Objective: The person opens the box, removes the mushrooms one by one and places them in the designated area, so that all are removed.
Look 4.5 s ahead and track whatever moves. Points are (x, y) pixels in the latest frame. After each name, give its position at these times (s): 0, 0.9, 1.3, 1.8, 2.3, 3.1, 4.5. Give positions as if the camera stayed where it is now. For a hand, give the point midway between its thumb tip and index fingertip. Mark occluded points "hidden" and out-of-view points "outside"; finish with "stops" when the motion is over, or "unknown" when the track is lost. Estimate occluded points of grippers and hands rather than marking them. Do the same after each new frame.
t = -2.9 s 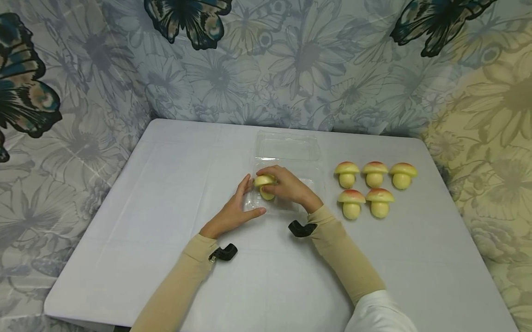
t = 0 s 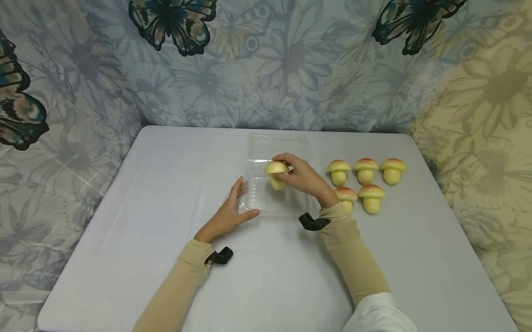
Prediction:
yellow toy mushroom: (277, 173) (286, 173) (293, 172) (305, 171) (313, 170) (336, 161) (372, 155)
right hand: (280, 168) (290, 167) (297, 166) (309, 165) (318, 162) (342, 154) (381, 147)

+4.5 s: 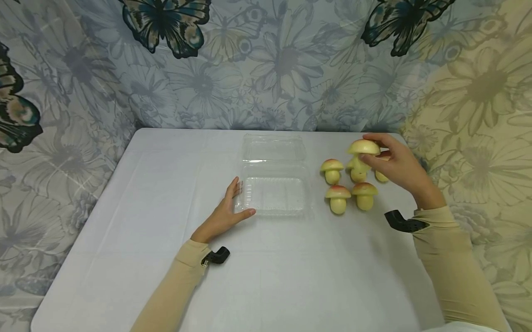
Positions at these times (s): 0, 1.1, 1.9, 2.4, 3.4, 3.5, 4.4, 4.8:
yellow toy mushroom: (363, 153) (382, 158) (392, 162) (395, 167) (395, 179) (394, 181) (391, 188) (390, 190)
right hand: (371, 145) (389, 150) (399, 154) (402, 160) (401, 172) (401, 173) (397, 180) (396, 181)

